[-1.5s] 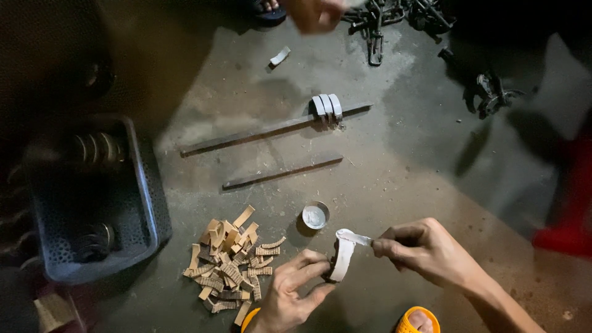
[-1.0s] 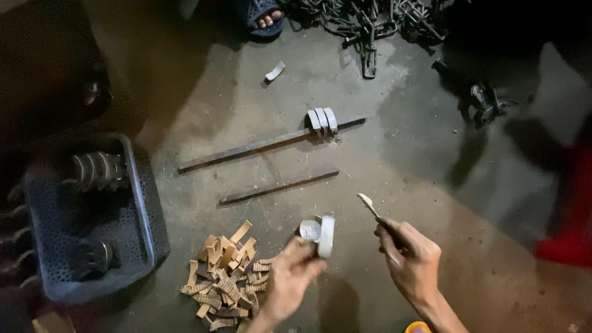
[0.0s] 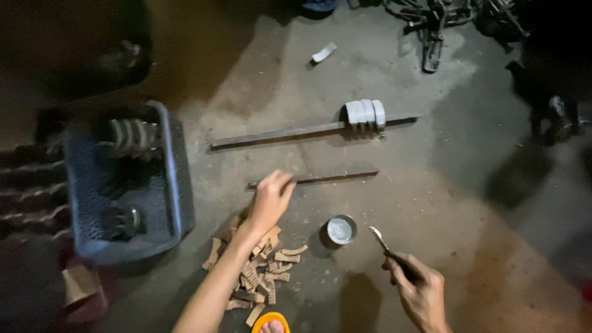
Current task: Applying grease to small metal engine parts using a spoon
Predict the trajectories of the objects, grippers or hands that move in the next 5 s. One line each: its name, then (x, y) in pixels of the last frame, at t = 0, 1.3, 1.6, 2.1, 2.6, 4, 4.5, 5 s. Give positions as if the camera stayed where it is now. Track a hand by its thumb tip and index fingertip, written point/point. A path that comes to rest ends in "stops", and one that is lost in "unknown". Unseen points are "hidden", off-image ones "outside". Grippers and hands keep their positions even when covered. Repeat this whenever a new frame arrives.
small metal spoon with dark handle: (388, 252) (362, 256) (359, 257) (369, 253) (383, 246) (364, 260) (407, 242) (375, 268)
small curved tan lining strip: hidden (329, 241) (334, 253) (340, 248) (338, 273) (342, 247) (321, 188) (368, 70)
left hand: (292, 185)/(291, 176) (321, 256)/(309, 245) (330, 269)/(318, 263) (334, 262)/(320, 267) (329, 256)/(339, 240) (337, 261)/(326, 256) (308, 209)/(299, 193) (351, 83)/(345, 69)
right hand: (391, 267)/(387, 261) (364, 263)/(358, 273) (361, 265)/(355, 268) (368, 261)/(366, 261) (381, 265)/(375, 250) (364, 271)/(361, 273) (406, 255)/(402, 253) (382, 275)/(379, 275)

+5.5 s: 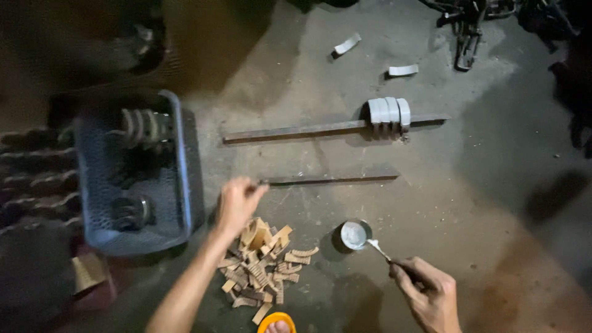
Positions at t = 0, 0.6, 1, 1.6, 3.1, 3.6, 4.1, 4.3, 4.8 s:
small metal spoon with dark handle: (390, 260) (395, 273) (410, 276) (409, 268) (408, 259) (408, 266) (424, 249) (418, 266) (357, 295)
small curved tan lining strip: hidden (265, 245) (341, 261) (367, 274) (379, 278) (367, 268) (381, 267) (386, 229) (475, 137)
left hand: (263, 189)/(258, 190) (255, 240)/(253, 223) (330, 261)/(324, 241) (356, 277)/(344, 265) (364, 281)/(356, 266) (354, 270)/(343, 263) (359, 274)/(352, 267) (353, 239)/(350, 224) (440, 147)/(446, 141)
right hand: (394, 272)/(390, 269) (395, 284)/(392, 277) (412, 289)/(406, 288) (410, 281)/(404, 280) (410, 272)/(400, 267) (413, 278)/(406, 273) (426, 264)/(421, 259) (419, 278)/(414, 275) (361, 303)/(361, 308)

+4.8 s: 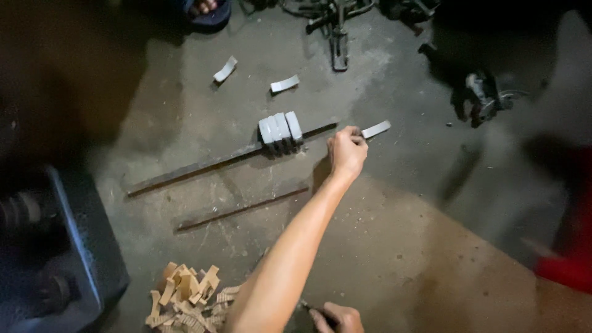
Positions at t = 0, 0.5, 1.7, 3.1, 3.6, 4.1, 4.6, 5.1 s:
small metal spoon with dark handle: (310, 309) (319, 296) (284, 313) (281, 286) (302, 287) (305, 286) (307, 285) (339, 297)
small curved tan lining strip: (376, 130) (381, 143) stops
small curved tan lining strip: hidden hidden (252, 310) (278, 323) (259, 289) (253, 295) (265, 301) (214, 179)
left hand: (356, 143)/(361, 135) (207, 247)/(212, 230) outside (272, 300)/(284, 275) (265, 311)/(246, 300) (259, 314)/(244, 311) (269, 320)/(256, 314) (212, 197)/(201, 185)
right hand: (315, 316)/(316, 321) (319, 306)/(321, 296) (287, 322)/(284, 332) (289, 311)/(283, 292) (307, 299)/(302, 301) (308, 297)/(307, 294) (310, 296)/(315, 306) (344, 308)/(343, 316)

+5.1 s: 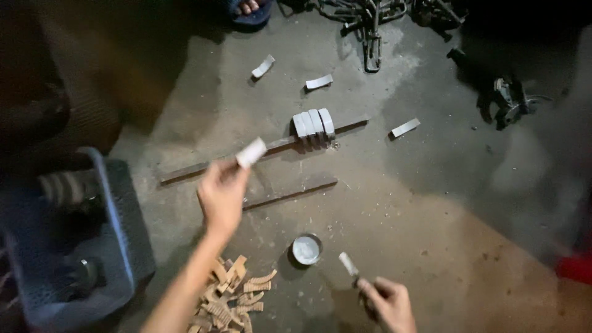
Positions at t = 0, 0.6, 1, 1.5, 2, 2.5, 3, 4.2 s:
small metal spoon with dark handle: (357, 277) (363, 270) (339, 254) (337, 267) (341, 274) (335, 281) (340, 260) (312, 283)
small round tin of grease: (306, 249) (306, 249) (307, 247) (318, 252) (319, 260) (322, 254) (312, 251) (312, 251)
small curved tan lining strip: (251, 153) (295, 97) stops
left hand: (246, 172)/(237, 160) (264, 137)/(262, 122) (317, 264)/(301, 220) (316, 253)/(316, 234) (315, 255)/(318, 244) (330, 260)/(307, 236) (286, 249)/(281, 234) (294, 300)/(278, 293)
right hand: (362, 287)/(361, 295) (367, 281)/(364, 278) (346, 259)/(347, 254) (346, 270)/(343, 269) (346, 280)/(345, 287) (341, 283)/(335, 288) (345, 268)/(342, 270) (316, 287)/(312, 297)

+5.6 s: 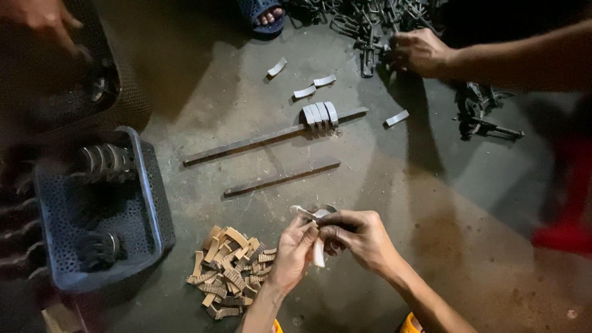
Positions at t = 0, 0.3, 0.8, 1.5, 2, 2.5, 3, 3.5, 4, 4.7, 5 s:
small metal spoon with dark handle: (317, 219) (343, 199) (331, 229) (345, 220) (359, 254) (340, 300) (350, 287) (365, 223) (380, 220) (352, 255) (359, 241)
small round tin of grease: (325, 215) (325, 215) (325, 215) (325, 215) (325, 215) (325, 215) (325, 215) (334, 215) (320, 221) (330, 240) (339, 240)
small curved tan lining strip: (319, 250) (329, 223) (317, 213) (316, 220) (300, 225) (375, 185) (402, 137) stops
left hand: (314, 230)/(320, 206) (326, 243)/(314, 224) (318, 236)/(307, 226) (317, 240)/(305, 236) (292, 247)/(285, 235) (362, 193)/(358, 187) (345, 167)/(344, 153) (348, 231)/(322, 195) (307, 223)/(320, 212) (313, 225)/(334, 219) (320, 225)/(342, 221)
right hand: (323, 234)/(318, 229) (344, 213)/(342, 212) (336, 234)/(329, 243) (347, 227)/(346, 227) (363, 263)/(359, 264) (355, 117)/(352, 120) (357, 294)/(359, 297) (371, 230)/(372, 227) (386, 231)/(384, 224) (357, 260)/(364, 272) (363, 252)/(368, 258)

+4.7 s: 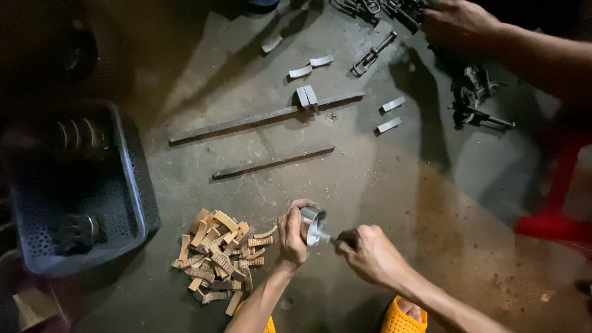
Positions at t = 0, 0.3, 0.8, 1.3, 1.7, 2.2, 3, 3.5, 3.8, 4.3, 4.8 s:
small metal spoon with dark handle: (335, 240) (342, 226) (336, 232) (342, 226) (350, 214) (345, 198) (342, 202) (352, 192) (346, 202) (324, 215) (328, 211)
small round tin of grease: (312, 225) (322, 226) (310, 219) (309, 214) (309, 210) (317, 187) stops
small curved tan lining strip: hidden hidden hidden hidden hidden hidden (215, 218) (284, 201) (296, 191) (304, 202) (305, 202)
left hand: (295, 211)/(317, 204) (303, 210)/(326, 207) (291, 203)/(319, 204) (294, 206)/(317, 199) (321, 222)/(295, 185) (264, 225)/(250, 206) (209, 231)/(205, 216) (275, 215)/(273, 195) (299, 216)/(284, 200) (307, 226)/(292, 221) (309, 226)/(296, 224)
right hand: (340, 245)/(347, 257) (346, 237)/(351, 243) (351, 242)/(345, 230) (350, 233)/(350, 222) (349, 222)/(354, 211) (342, 204)/(350, 199) (343, 211)/(349, 203) (357, 201)/(349, 204) (352, 207)/(345, 218) (329, 220)/(326, 228) (334, 220)/(334, 220)

